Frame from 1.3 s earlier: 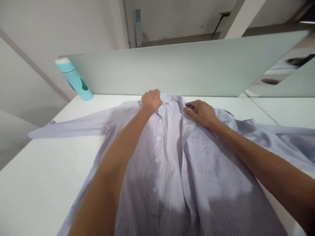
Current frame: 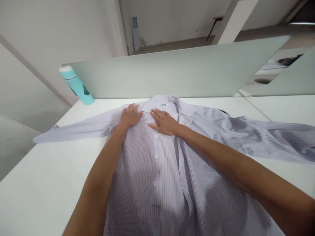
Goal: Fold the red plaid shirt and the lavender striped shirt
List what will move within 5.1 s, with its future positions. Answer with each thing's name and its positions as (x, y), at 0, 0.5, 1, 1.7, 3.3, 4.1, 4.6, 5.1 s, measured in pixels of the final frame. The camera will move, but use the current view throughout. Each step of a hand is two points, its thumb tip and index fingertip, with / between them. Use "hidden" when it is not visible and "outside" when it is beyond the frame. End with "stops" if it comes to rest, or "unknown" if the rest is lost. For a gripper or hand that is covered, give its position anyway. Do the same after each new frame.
lavender striped shirt: (170, 159) (168, 159) (168, 157) (167, 157) (169, 156) (172, 158) (171, 165) (163, 165)
left hand: (142, 112)/(138, 105) (139, 111)/(136, 104) (192, 134)/(181, 122) (166, 120)/(166, 120) unknown
right hand: (148, 124)/(150, 113) (152, 118)/(152, 109) (195, 108)/(195, 107) (179, 111)/(178, 108) (171, 116)/(167, 114) (173, 107)/(170, 106) (173, 103)/(167, 103) (156, 108)/(153, 109)

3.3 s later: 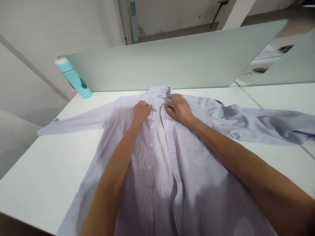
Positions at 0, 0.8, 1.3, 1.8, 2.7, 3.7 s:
lavender striped shirt: (164, 146) (167, 146) (165, 153) (159, 153) (157, 152) (161, 163)
right hand: (166, 107)/(163, 106) (169, 99)/(166, 98) (168, 94)/(163, 95) (152, 100)/(149, 102) (155, 109)/(152, 107) (156, 115)/(154, 112)

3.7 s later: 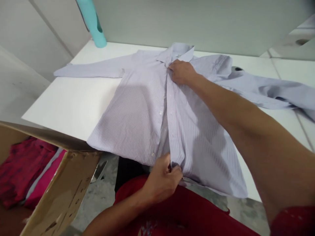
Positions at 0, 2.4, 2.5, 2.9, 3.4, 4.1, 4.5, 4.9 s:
lavender striped shirt: (170, 111) (164, 106) (161, 108) (160, 111) (164, 104) (160, 109) (161, 104) (161, 109)
left hand: (182, 167)/(178, 167) (139, 175)/(145, 176) (139, 171)/(144, 172) (140, 169)/(141, 169) (137, 162)/(140, 162) (110, 153)/(115, 147) (94, 148)/(99, 145) (113, 154)/(117, 153)
right hand: (172, 74)/(169, 72) (175, 80)/(171, 75) unknown

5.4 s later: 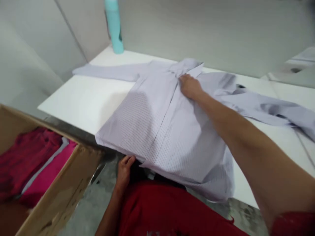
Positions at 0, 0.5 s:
left hand: (135, 156)/(136, 161) (132, 160)/(132, 165)

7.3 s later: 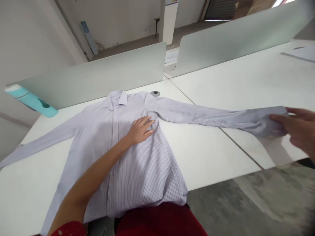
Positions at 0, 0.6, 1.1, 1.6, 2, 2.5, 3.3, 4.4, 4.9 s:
lavender striped shirt: (119, 143) (119, 142) (116, 148) (124, 145) (123, 146) (128, 143) (124, 140) (122, 144) (122, 143)
left hand: (152, 129)/(154, 121) (157, 118)/(156, 112) (89, 99)/(105, 104) (98, 120)/(97, 121) (95, 117)/(93, 117) unknown

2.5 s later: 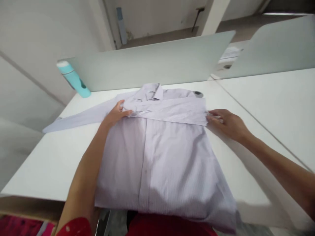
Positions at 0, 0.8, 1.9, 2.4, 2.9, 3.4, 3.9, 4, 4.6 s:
right hand: (207, 118)/(206, 115) (207, 121)/(204, 117) (138, 107)/(134, 107) (134, 116)/(132, 111) unknown

